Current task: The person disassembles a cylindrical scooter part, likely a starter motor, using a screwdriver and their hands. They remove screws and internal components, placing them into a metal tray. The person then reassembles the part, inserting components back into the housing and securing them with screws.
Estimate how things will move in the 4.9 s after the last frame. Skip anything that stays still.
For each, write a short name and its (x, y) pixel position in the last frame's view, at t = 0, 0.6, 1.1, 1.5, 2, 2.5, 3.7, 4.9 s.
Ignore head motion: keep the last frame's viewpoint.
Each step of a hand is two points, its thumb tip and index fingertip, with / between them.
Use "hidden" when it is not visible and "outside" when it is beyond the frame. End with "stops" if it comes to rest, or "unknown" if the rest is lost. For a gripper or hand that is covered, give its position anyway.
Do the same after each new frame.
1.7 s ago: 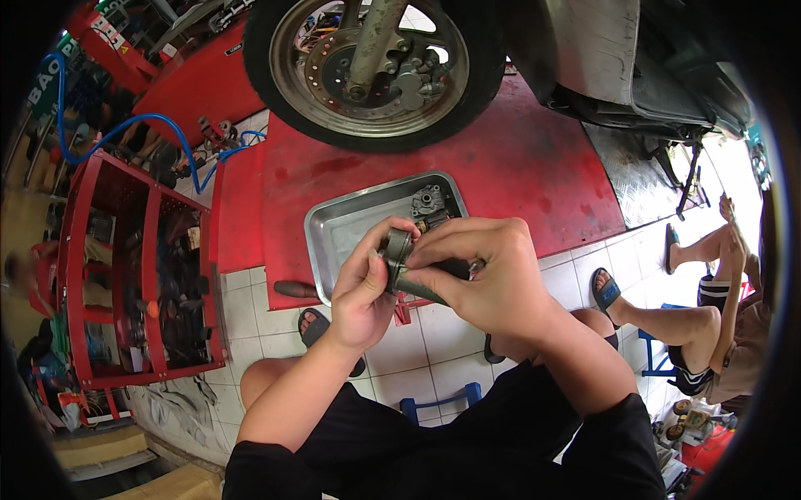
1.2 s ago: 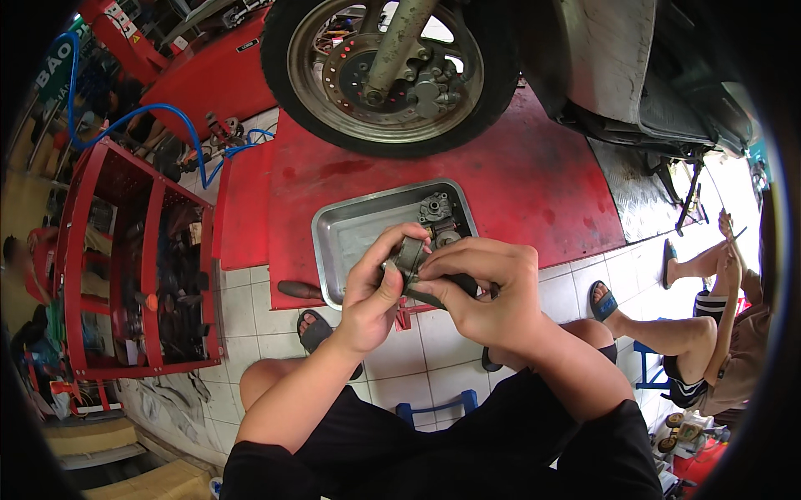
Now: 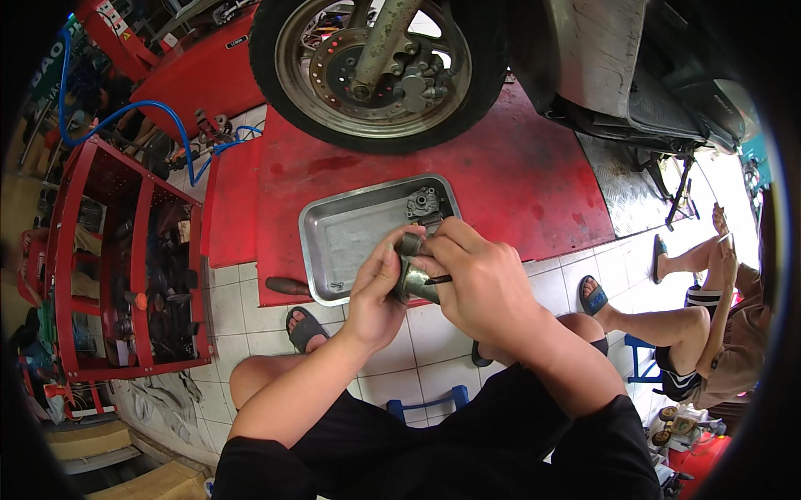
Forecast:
cylindrical metal starter motor: (418, 274) (422, 281) (435, 285) (413, 272) (420, 281) (422, 281) (427, 282) (429, 284)
long black screwdriver shaft: (439, 279) (449, 281) (487, 235) (477, 186) (526, 246) (508, 261) (490, 247) (487, 255)
left hand: (384, 244)/(419, 227) (390, 248)/(429, 234) (394, 251)/(427, 237) (373, 237)/(413, 231) (377, 239)/(416, 234) (380, 243)/(418, 239) (384, 249)/(423, 244) (386, 250)/(428, 246)
right hand: (428, 268)/(435, 257) (429, 277)/(442, 263) (452, 248)/(454, 214) (477, 169)/(452, 173) (476, 257)/(471, 244) (460, 265)/(452, 233) (469, 241)/(462, 202) (458, 265)/(442, 207)

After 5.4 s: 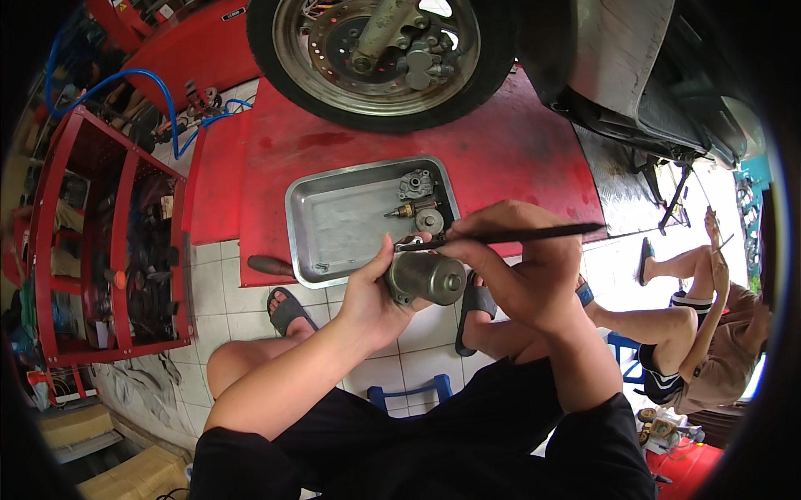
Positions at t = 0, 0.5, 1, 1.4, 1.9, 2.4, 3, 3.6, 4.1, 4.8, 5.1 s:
cylindrical metal starter motor: (425, 275) (421, 272) (427, 277) (420, 276) (414, 268) (290, 179) (245, 163) (256, 179) (275, 172) (274, 167) (277, 164)
long black screwdriver shaft: (501, 236) (498, 240) (507, 265) (506, 257) (499, 261) (489, 191) (339, 243) hidden hidden hidden (365, 192)
left hand: (382, 234)/(426, 234) (380, 234)/(423, 234) (384, 234)/(430, 237) (378, 232)/(422, 234) (370, 228)/(416, 227) (241, 172)/(280, 154) (196, 174)/(226, 144) (213, 169)/(240, 140) (228, 164)/(259, 135) stops
right hand: (468, 255)/(462, 201) (468, 250)/(460, 210) (472, 271)/(449, 253) (458, 271)/(447, 254) (449, 267)/(440, 254) (480, 156)/(467, 147) (344, 264)/(348, 253) (340, 264)/(347, 252) (343, 262)/(349, 252) (344, 263)/(351, 252) (363, 229)/(364, 215)

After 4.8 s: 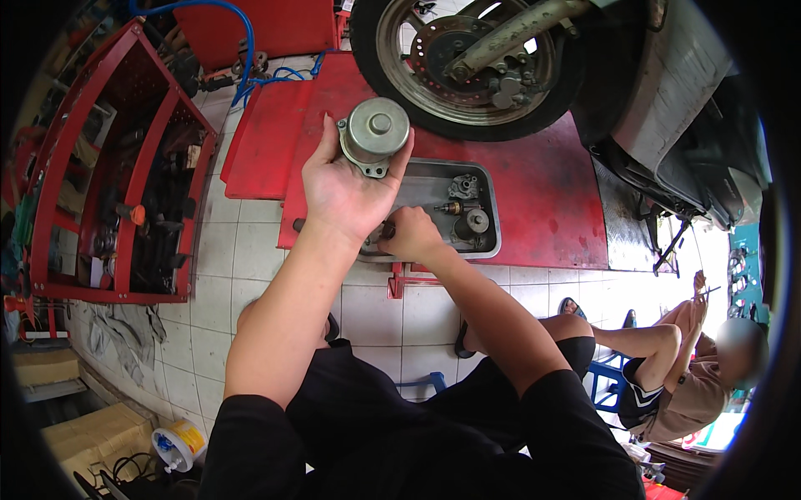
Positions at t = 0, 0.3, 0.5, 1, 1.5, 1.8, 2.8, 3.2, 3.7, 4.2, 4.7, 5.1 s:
cylindrical metal starter motor: (374, 134) (376, 132) (394, 165) (451, 236) (457, 244) (451, 242) (455, 249) (452, 254) (424, 246) (452, 243) (444, 232) (398, 223)
long black screwdriver shaft: hidden (433, 180) (518, 178) (497, 245) (501, 256) (504, 256) (513, 257) (511, 259) (493, 254) (515, 251) (599, 231) hidden
left hand: (327, 116)/(367, 103) (332, 118)/(372, 104) (363, 136)/(410, 129) (429, 184)/(478, 197) (437, 188)/(480, 205) (432, 195)/(479, 210) (442, 200)/(483, 219) (437, 202)/(479, 221) (418, 202)/(459, 217) (436, 197)/(479, 213) (426, 192)/(469, 208) (401, 206)/(424, 196)
right hand: (385, 244)/(392, 235) (426, 213)/(425, 202) (481, 204)/(479, 192) (500, 251)/(497, 231) (502, 254)/(502, 235) (501, 255)/(498, 236) (505, 263)/(501, 242) (499, 269)/(497, 245) (496, 260)/(491, 239) (516, 254)/(513, 229) (568, 231)/(568, 221) (526, 242)/(538, 234)

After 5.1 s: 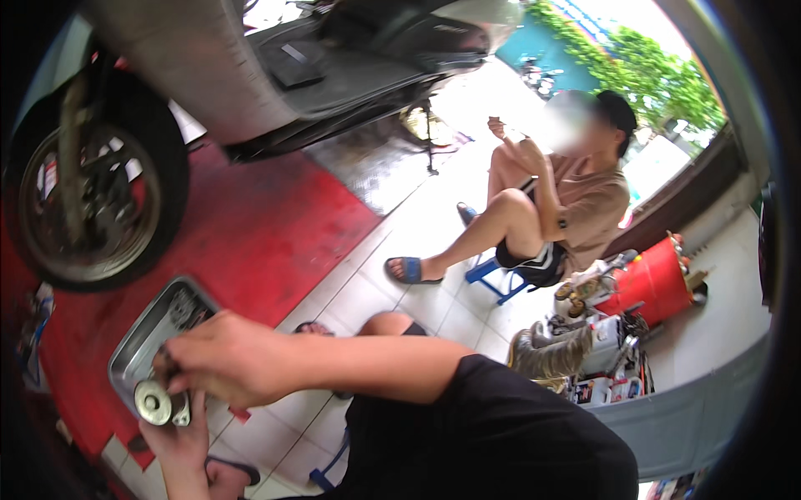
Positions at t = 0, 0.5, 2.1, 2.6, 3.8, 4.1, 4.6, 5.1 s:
cylindrical metal starter motor: (159, 400) (158, 390) (185, 387) (186, 384) (194, 389) stops
long black screwdriver shaft: hidden hidden (181, 320) (200, 333) (196, 345) (208, 366) (187, 351) (189, 341)
left hand: (147, 386)/(155, 358) (145, 382)/(152, 358) (147, 374)/(180, 354) (149, 373)/(180, 352) (152, 374)/(185, 352) stops
right hand: (185, 386)/(181, 374) (184, 390)/(171, 368) (177, 373)/(156, 353) (190, 368)/(171, 351) (187, 385)/(173, 363) (204, 381)/(172, 362) (198, 378)/(173, 367) (190, 387)/(160, 360)

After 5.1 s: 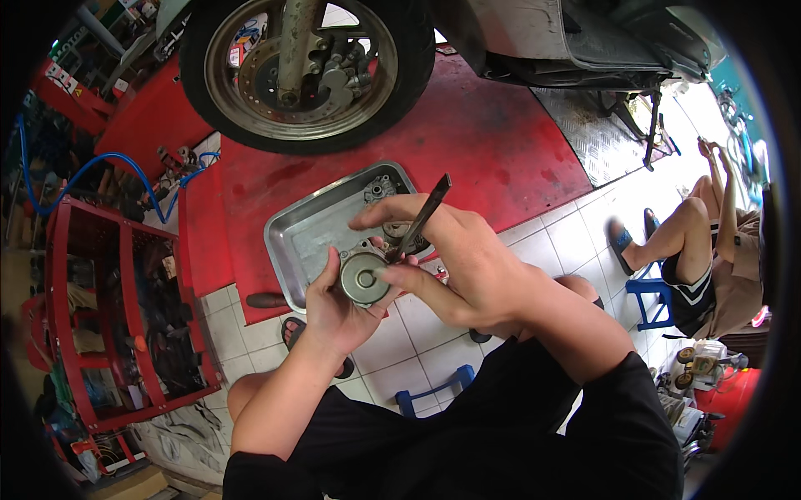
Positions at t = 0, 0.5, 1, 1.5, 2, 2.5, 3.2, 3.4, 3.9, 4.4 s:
cylindrical metal starter motor: (364, 276) (351, 282) (347, 273) (354, 273) (354, 272) (296, 228) (226, 221) (208, 242) (237, 243) (349, 225)
long black screwdriver shaft: (422, 219) (413, 231) (405, 243) (398, 253) (415, 248) (416, 230) (367, 241) (357, 243) (336, 247) (411, 238)
left hand: (325, 242)/(378, 237) (325, 245)/(361, 240) (321, 245)/(358, 236) (323, 247)/(366, 240) (325, 244)/(369, 233) (264, 226)/(294, 206) (214, 231)/(224, 201) (203, 243)/(215, 212) (231, 240)/(246, 210) (293, 215)/(343, 192)
right hand: (393, 266)/(378, 226) (385, 282)/(365, 252) (375, 282)/(364, 245) (383, 276)/(371, 269) (391, 264)/(364, 251) (388, 195)/(377, 198) (324, 282)/(331, 274) (316, 286)/(322, 275) (354, 270)/(353, 258) (370, 266)/(370, 246)

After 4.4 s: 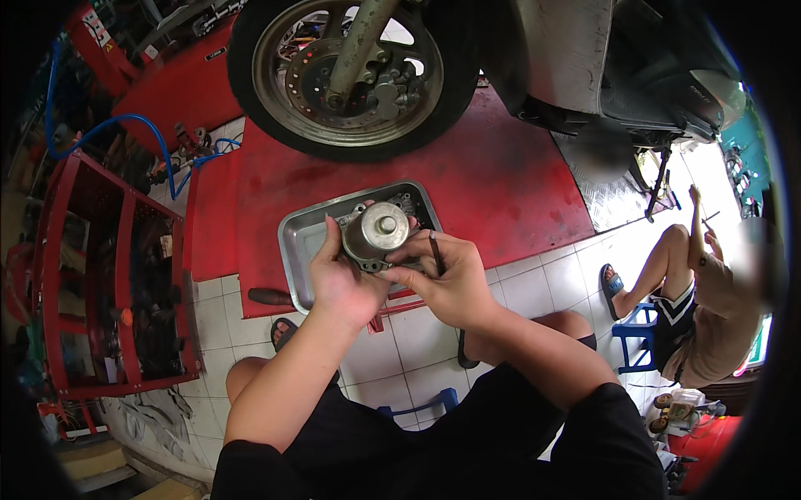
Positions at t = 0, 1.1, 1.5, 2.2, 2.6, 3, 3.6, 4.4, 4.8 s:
cylindrical metal starter motor: (377, 234) (373, 237) (380, 236) (381, 241) (388, 245) (369, 237) (344, 233) (373, 237) (375, 237)
long black screwdriver shaft: (437, 255) (416, 285) (418, 286) (416, 290) (421, 292) (411, 270) (414, 266) (461, 278) (462, 277)
left hand: (324, 214)/(376, 201) (313, 225)/(351, 206) (318, 224)/(353, 205) (319, 225)/(357, 203) (325, 227)/(362, 203) (313, 227)/(355, 206) (327, 227)/(351, 202) (323, 232)/(358, 215) (323, 233)/(362, 216)
right hand: (394, 276)/(397, 256) (373, 279)/(371, 268) (374, 273)/(377, 263) (373, 277)/(375, 265) (375, 274)/(380, 266) (366, 282)/(373, 270) (387, 283)/(381, 259) (462, 302)/(454, 269) (450, 314)/(450, 268)

